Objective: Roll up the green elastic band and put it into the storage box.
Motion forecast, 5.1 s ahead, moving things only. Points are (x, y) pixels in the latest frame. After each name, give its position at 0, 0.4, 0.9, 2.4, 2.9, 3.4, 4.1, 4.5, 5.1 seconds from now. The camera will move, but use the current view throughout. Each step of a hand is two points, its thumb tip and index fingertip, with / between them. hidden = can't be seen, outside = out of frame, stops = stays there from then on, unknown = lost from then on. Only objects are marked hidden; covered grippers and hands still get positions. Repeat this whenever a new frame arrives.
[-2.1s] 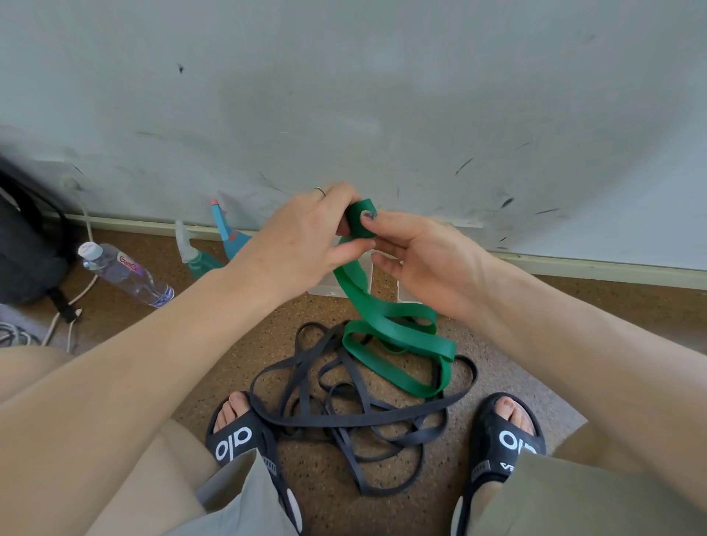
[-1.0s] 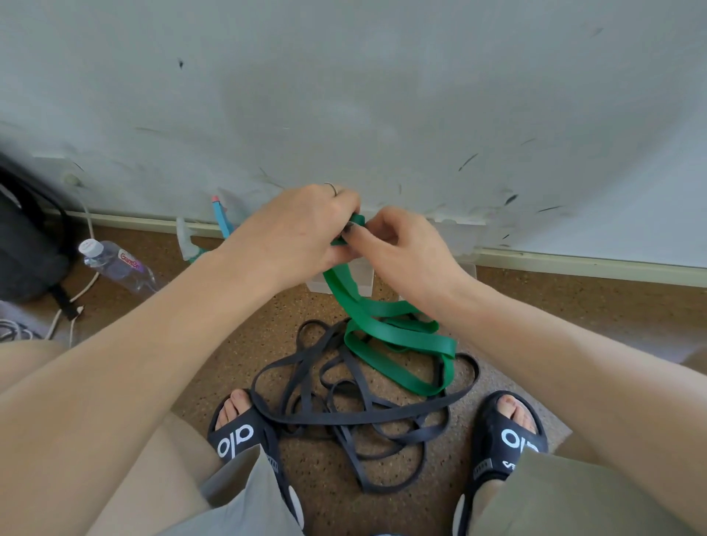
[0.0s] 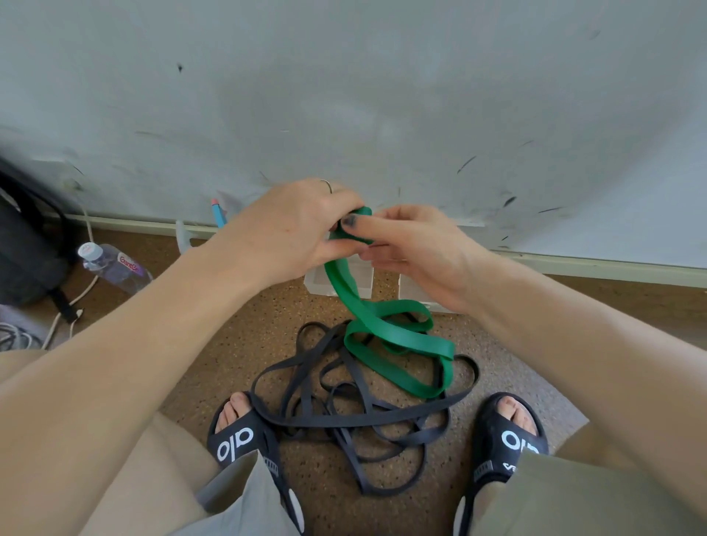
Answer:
green elastic band: (353, 227) (351, 213) (381, 211) (347, 256) (339, 243) (340, 252) (357, 221) (337, 258) (356, 228)
left hand: (368, 242)/(351, 223) (365, 238)/(358, 214) (384, 228)/(387, 214) (362, 232)/(348, 252) (352, 211)/(356, 236) (353, 233)/(364, 239) (362, 195)/(374, 210) (356, 239)/(367, 241) (359, 206)/(374, 210)
right hand: (343, 225)/(356, 235) (363, 221)/(348, 225) (376, 185)/(330, 217) (358, 275)/(362, 220) (340, 265)/(339, 214) (350, 254)/(334, 208) (357, 226)/(359, 190) (356, 266)/(335, 208) (342, 247)/(341, 196)

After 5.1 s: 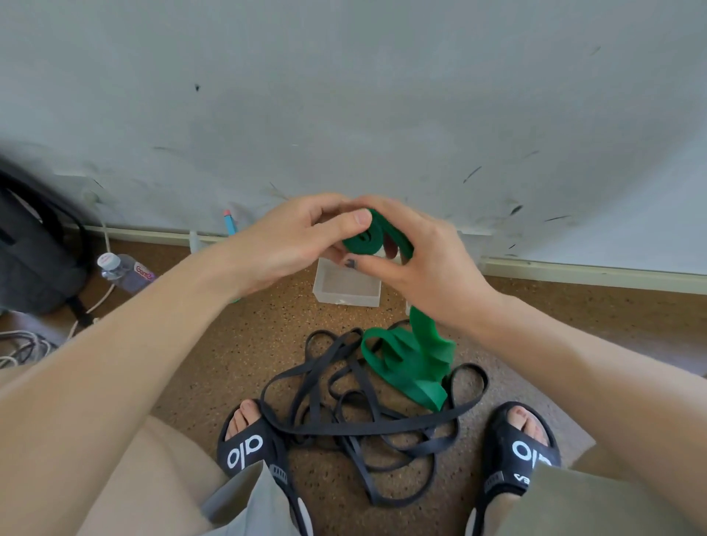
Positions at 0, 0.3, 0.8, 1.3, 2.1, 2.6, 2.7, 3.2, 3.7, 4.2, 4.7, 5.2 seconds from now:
green elastic band: (365, 238) (348, 261) (369, 238) (344, 259) (336, 261) (362, 241) (357, 257) (337, 232) (345, 269) (328, 267) (326, 246) (362, 231)
left hand: (367, 217)/(382, 220) (364, 234)/(367, 252) (362, 218)/(382, 229) (356, 236)/(365, 246) (356, 226)/(354, 252) (369, 207)/(379, 231) (375, 224)/(381, 253) (349, 197)/(352, 219) (371, 237)/(376, 267) (352, 232)/(351, 256) (343, 208)/(346, 235) (362, 192)/(379, 223)
right hand: (352, 256)/(351, 207) (360, 284)/(340, 210) (354, 259)/(364, 202) (382, 273)/(348, 194) (372, 277)/(345, 210) (350, 262)/(360, 215) (348, 278)/(351, 233) (362, 258)/(355, 194) (342, 290)/(341, 247) (400, 249)/(360, 223) (371, 273)/(352, 221) (355, 253)/(373, 206)

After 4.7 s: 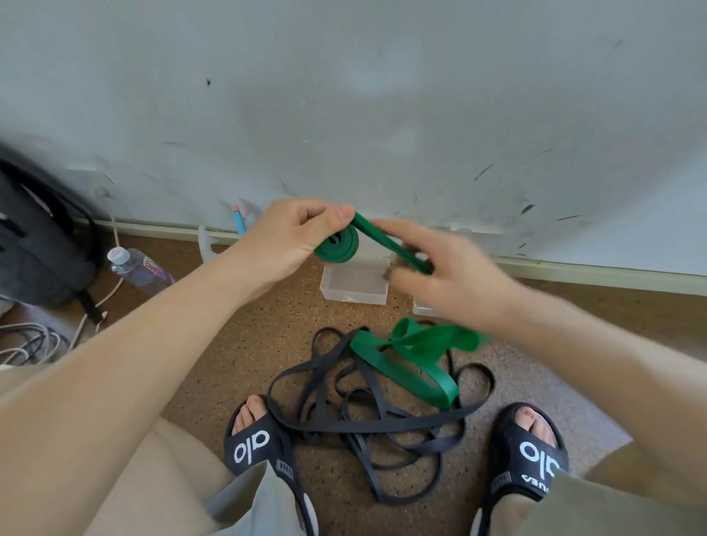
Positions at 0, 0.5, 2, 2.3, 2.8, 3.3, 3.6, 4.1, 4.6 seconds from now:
green elastic band: (338, 243) (375, 228) (362, 284) (351, 263) (365, 280) (367, 286) (346, 242) (377, 226) (351, 277)
left hand: (356, 204)/(359, 232) (376, 189)/(392, 220) (392, 255)/(385, 268) (372, 231)/(374, 245) (394, 237)/(395, 260) (392, 263)/(394, 267) (363, 216)/(367, 226) (382, 194)/(394, 207) (393, 246)/(386, 259)
right hand: (384, 270)/(365, 218) (368, 250)/(386, 203) (359, 310)/(352, 250) (407, 266)/(381, 181) (353, 312)/(356, 249) (375, 312)/(350, 236) (410, 246)/(389, 186) (365, 254)/(386, 186) (376, 295)/(352, 215)

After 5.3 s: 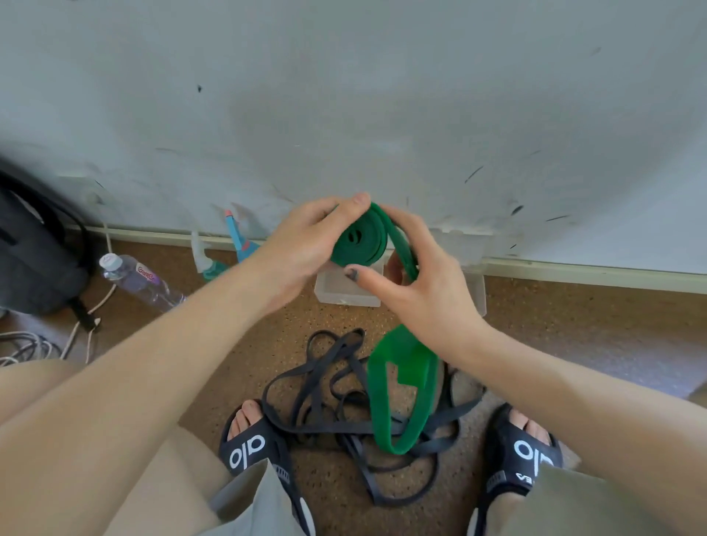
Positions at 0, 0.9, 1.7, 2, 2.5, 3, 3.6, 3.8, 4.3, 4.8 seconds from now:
green elastic band: (359, 238) (344, 263) (350, 281) (341, 263) (359, 251) (334, 252) (377, 241) (364, 266) (335, 263) (360, 270)
left hand: (370, 195)/(375, 221) (356, 235)/(366, 241) (392, 220)/(365, 258) (362, 197)/(338, 239) (376, 177)/(381, 238) (355, 181)/(312, 227) (354, 175)/(385, 228) (383, 185)/(385, 238) (353, 163)/(335, 230) (400, 190)/(366, 248)
right hand: (352, 270)/(374, 210) (383, 248)/(365, 224) (365, 254)/(345, 251) (373, 230)/(359, 188) (354, 263)/(349, 214) (385, 260)/(371, 177) (366, 253)/(381, 200) (365, 271)/(353, 219) (368, 273)/(364, 181) (361, 283)/(354, 217)

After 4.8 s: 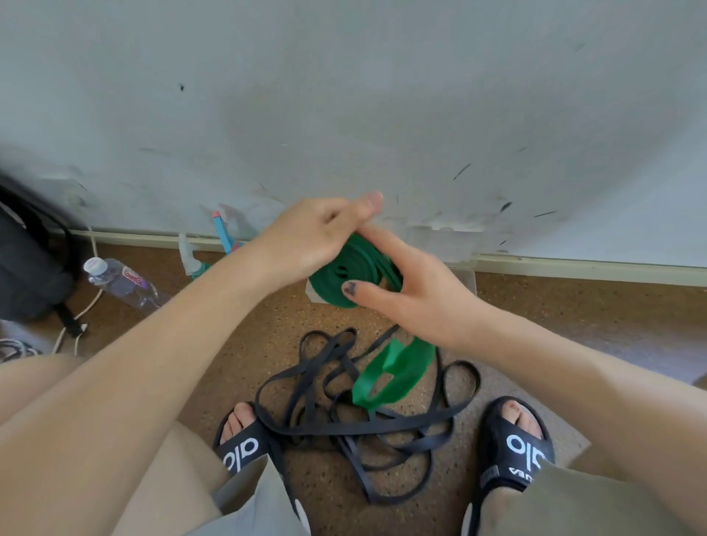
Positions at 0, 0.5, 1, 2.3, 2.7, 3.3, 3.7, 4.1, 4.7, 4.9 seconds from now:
green elastic band: (348, 271) (328, 253) (358, 262) (347, 298) (321, 262) (352, 287) (318, 272) (348, 261) (317, 279) (333, 263)
left hand: (386, 189)/(355, 247) (351, 173)/(312, 226) (374, 187)/(367, 239) (394, 225)/(355, 260) (331, 153)/(328, 223) (384, 223)/(354, 254) (340, 182)/(314, 237) (343, 164)/(362, 232) (358, 192)/(315, 242) (329, 155)/(328, 225)
right hand: (349, 283)/(341, 217) (373, 240)/(371, 165) (350, 274)/(346, 212) (334, 311)/(336, 259) (342, 303)/(350, 210) (340, 303)/(341, 227) (365, 277)/(352, 219) (339, 276)/(357, 218) (362, 268)/(352, 185) (324, 302)/(336, 205)

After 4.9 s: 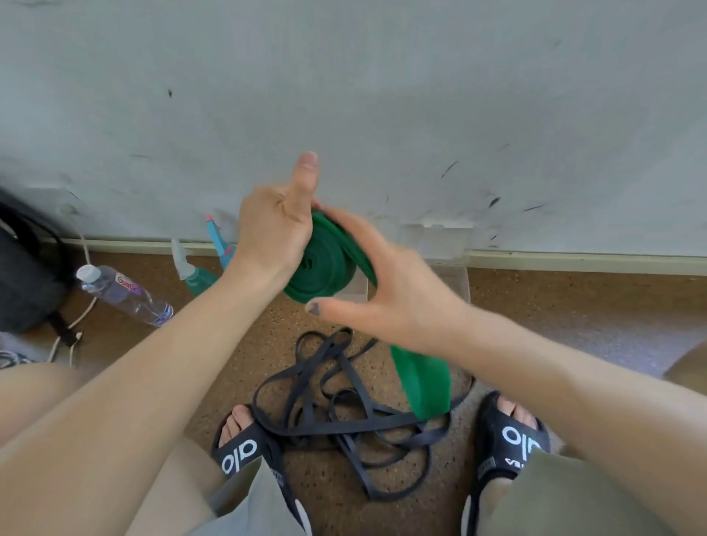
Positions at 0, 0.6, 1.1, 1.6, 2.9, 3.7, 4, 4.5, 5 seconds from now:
green elastic band: (321, 260) (316, 272) (331, 252) (332, 279) (310, 298) (312, 269) (336, 262) (338, 291) (319, 258)
left hand: (314, 154)/(316, 224) (347, 192)/(314, 239) (308, 169)/(330, 217) (364, 212)/(332, 255) (351, 233)/(314, 262) (311, 165)/(324, 222) (331, 176)/(345, 223) (382, 208)/(337, 255) (294, 163)/(315, 215)
right hand: (314, 298)/(323, 203) (343, 270)/(345, 181) (326, 273)/(349, 208) (326, 290)/(345, 223) (352, 290)/(356, 236) (343, 262)/(341, 236) (336, 265)/(351, 231) (338, 292)/(331, 229) (329, 284)/(346, 223)

